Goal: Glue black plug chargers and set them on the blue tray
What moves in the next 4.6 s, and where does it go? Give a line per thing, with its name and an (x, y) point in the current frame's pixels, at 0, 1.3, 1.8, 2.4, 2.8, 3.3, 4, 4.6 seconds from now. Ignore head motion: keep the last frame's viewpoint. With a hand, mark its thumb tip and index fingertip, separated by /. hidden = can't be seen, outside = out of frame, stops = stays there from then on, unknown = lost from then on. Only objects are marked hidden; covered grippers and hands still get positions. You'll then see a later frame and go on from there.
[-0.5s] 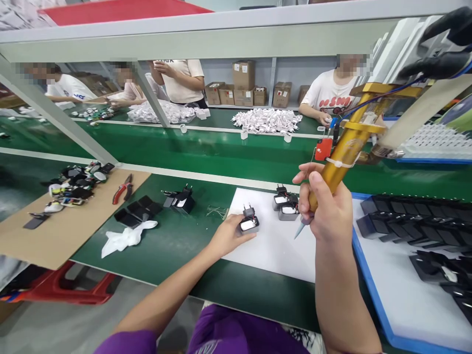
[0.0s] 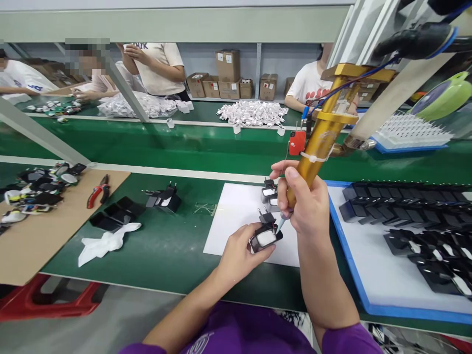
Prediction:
gold glue dispenser gun: (316, 152) (316, 150) (325, 148) (323, 152) (323, 150) (326, 148) (324, 148) (315, 152)
black plug charger: (265, 237) (280, 230) (272, 214) stops
black plug charger: (170, 200) (170, 200) (170, 200) (170, 200) (170, 200) (179, 206) (239, 232) (260, 237)
left hand: (271, 245)/(267, 228) (279, 240)/(274, 224) (276, 227)/(271, 208) (174, 207)/(165, 197) (176, 206)/(171, 194) (184, 206)/(183, 196) (235, 228)/(237, 217) (264, 246)/(262, 225)
right hand: (288, 169)/(275, 169) (306, 162)/(283, 164) (308, 159)/(294, 164) (304, 161)/(294, 168) (303, 161)/(294, 166) (303, 159)/(295, 163) (300, 161)/(293, 162) (289, 168)/(276, 169)

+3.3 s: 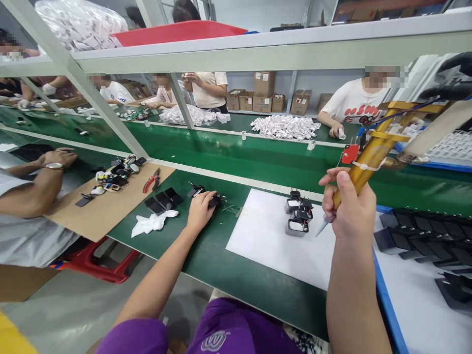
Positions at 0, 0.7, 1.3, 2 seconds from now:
gold glue dispenser gun: (367, 162) (364, 163) (355, 165) (353, 167)
black plug charger: (213, 201) (265, 233) (285, 242) (294, 242)
left hand: (216, 202)/(216, 193) (260, 230)/(263, 219) (287, 253)/(287, 232) (291, 253)/(293, 233)
right hand: (341, 171)/(331, 174) (337, 172)/(329, 173) (327, 177)/(312, 178) (328, 178)/(313, 176)

